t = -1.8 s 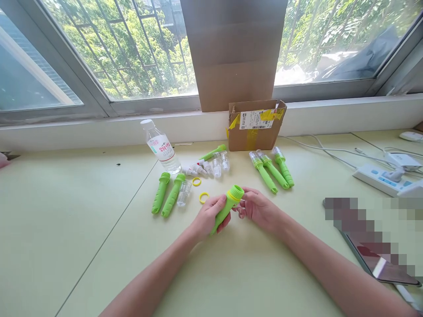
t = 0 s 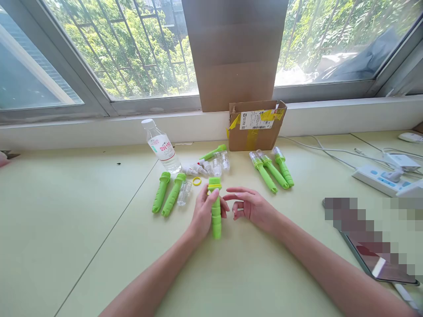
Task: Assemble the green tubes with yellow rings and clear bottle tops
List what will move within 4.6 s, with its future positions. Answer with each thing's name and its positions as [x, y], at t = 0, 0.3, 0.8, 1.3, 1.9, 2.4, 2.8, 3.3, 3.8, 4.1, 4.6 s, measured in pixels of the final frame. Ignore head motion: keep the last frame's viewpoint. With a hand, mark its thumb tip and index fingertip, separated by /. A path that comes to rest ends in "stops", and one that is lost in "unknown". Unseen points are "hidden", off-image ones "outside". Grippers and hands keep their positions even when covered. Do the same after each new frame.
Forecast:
green tube with yellow ring: [215, 208] [211, 198] [219, 195] [232, 195] [232, 193] [231, 194] [230, 194] [245, 204] [248, 194] [243, 194] [242, 195]
white plastic insert: [208, 166] [208, 166] [208, 166] [208, 166] [208, 166] [207, 174] [209, 175] [213, 187] [215, 190] [212, 188] [215, 193]
left hand: [219, 189]/[220, 191] [208, 184]/[207, 186] [222, 193]/[213, 185] [216, 190]/[219, 184] [219, 194]/[217, 181] [218, 192]/[217, 183] [212, 190]/[214, 186] [211, 185]/[213, 183] [205, 189]/[208, 186] [200, 190]/[204, 185] [206, 193]/[209, 190]
right hand: [237, 195]/[228, 191] [237, 193]/[228, 191] [223, 218]/[220, 215] [223, 212]/[220, 207] [224, 212]/[220, 206] [223, 213]/[221, 208] [223, 213]/[220, 206] [240, 204]/[236, 200] [255, 200]/[252, 200] stops

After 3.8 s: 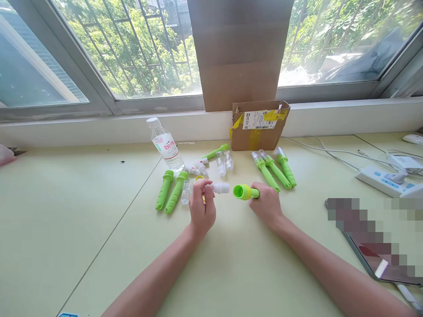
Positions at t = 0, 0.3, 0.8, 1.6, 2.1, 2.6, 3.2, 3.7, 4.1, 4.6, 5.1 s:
green tube with yellow ring: [250, 193] [245, 193] [244, 194] [237, 191] [238, 192] [242, 187] [242, 187] [242, 186] [242, 186] [242, 185] [237, 189]
white plastic insert: [219, 188] [216, 186] [220, 190] [210, 185] [213, 181] [222, 173] [221, 172] [221, 172] [221, 172] [221, 170] [214, 177]
clear bottle top: [221, 166] [221, 166] [221, 166] [221, 166] [221, 166] [221, 166] [221, 166] [221, 166] [212, 170] [203, 168] [199, 176]
left hand: [208, 187]/[211, 184] [204, 188]/[208, 183] [209, 191]/[213, 188] [217, 184]/[209, 179] [222, 185]/[211, 173] [220, 187]/[219, 178] [231, 193]/[226, 180] [233, 192]/[227, 182] [230, 187]/[228, 185] [200, 167]/[199, 167] [190, 171]/[197, 172]
right hand: [257, 200]/[254, 198] [257, 200]/[252, 199] [256, 201]/[251, 199] [250, 200]/[242, 193] [246, 201]/[250, 202] stops

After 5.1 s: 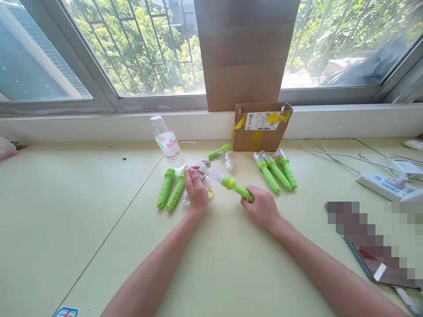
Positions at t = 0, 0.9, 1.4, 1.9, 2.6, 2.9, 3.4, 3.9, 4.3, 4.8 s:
clear bottle top: [204, 174] [216, 180] [217, 178] [216, 179] [217, 178] [217, 178] [214, 180] stops
left hand: [192, 170]/[199, 171] [219, 172]/[214, 173] [219, 172]/[215, 171] [220, 173]/[215, 171] [220, 173]/[217, 171] [221, 173]/[217, 171] [217, 171]/[214, 171] [220, 174]/[217, 174] [221, 174]/[218, 173] [224, 176]/[217, 177]
right hand: [248, 199]/[252, 201] [242, 194]/[243, 191] [242, 195]/[242, 190] [240, 197]/[240, 194] [239, 198]/[240, 194] [241, 196]/[241, 194] [240, 195]/[238, 190] [238, 199]/[238, 198] [239, 197]/[238, 192] [236, 200]/[237, 193]

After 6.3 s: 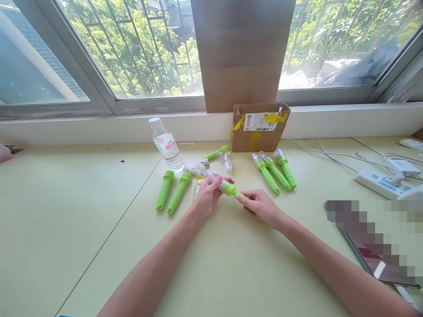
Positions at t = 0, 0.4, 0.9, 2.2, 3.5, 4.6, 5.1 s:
right hand: [238, 197]/[239, 207] [241, 196]/[239, 189] [240, 199]/[239, 189] [238, 198]/[237, 201] [240, 198]/[240, 191] [241, 197]/[238, 188] [236, 200]/[233, 204]

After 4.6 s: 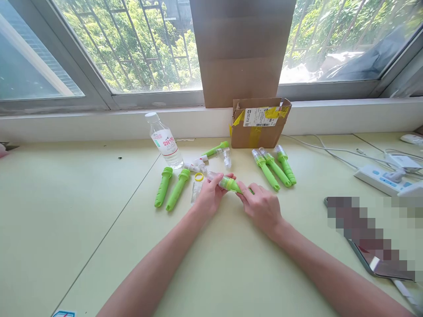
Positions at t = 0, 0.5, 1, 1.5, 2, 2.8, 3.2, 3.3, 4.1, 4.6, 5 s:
green tube with yellow ring: [237, 188] [234, 192] [232, 196] [245, 181] [253, 176] [254, 176] [255, 176] [255, 176] [260, 175] stops
clear bottle top: [217, 180] [215, 178] [213, 176] [230, 161] [244, 160] [246, 160] [246, 161] [246, 160] [242, 159] stops
left hand: [225, 174]/[224, 176] [226, 174]/[222, 177] [225, 174]/[221, 176] [229, 175]/[225, 175] [236, 191]/[236, 188] [235, 185]/[233, 195] [234, 186]/[234, 192] [236, 186]/[233, 195] [236, 188]/[235, 193] [209, 172]/[208, 171] [192, 170]/[188, 171]
right hand: [240, 193]/[238, 184] [235, 196]/[233, 201] [233, 195]/[237, 208] [247, 191]/[244, 176] [256, 187]/[248, 175] [257, 190]/[248, 179] [258, 191]/[249, 180] [258, 190]/[249, 179] [248, 188]/[244, 186] [246, 191]/[240, 190] [246, 192]/[240, 190]

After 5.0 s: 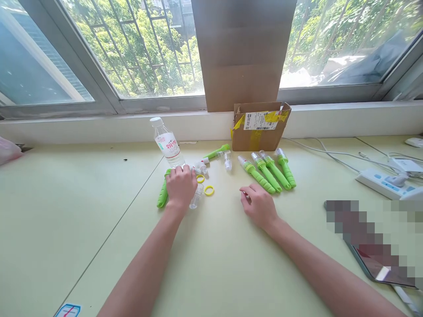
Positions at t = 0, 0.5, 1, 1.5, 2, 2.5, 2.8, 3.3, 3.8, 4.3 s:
green tube: [179, 190] [180, 189] [217, 182] [228, 193] [225, 190] [230, 193] [234, 196] [230, 190] stops
yellow ring: [209, 190] [209, 190] [209, 190] [209, 190] [209, 190] [221, 194] [228, 197] [241, 201] [245, 193] [250, 184]
left hand: [193, 172]/[189, 173] [189, 180]/[184, 174] [222, 182]/[225, 170] [234, 194]/[232, 188] [222, 196]/[225, 195] [229, 197]/[233, 197] [236, 197]/[239, 197] [234, 193]/[233, 194] [230, 194]/[232, 195] [228, 192]/[230, 192]
right hand: [245, 194]/[239, 193] [244, 194]/[239, 193] [245, 194]/[239, 193] [245, 194]/[244, 200] [244, 195]/[240, 196] [245, 195]/[244, 200] [246, 198]/[243, 200] [239, 201]/[235, 201] [242, 194]/[239, 189] [248, 189]/[244, 177]

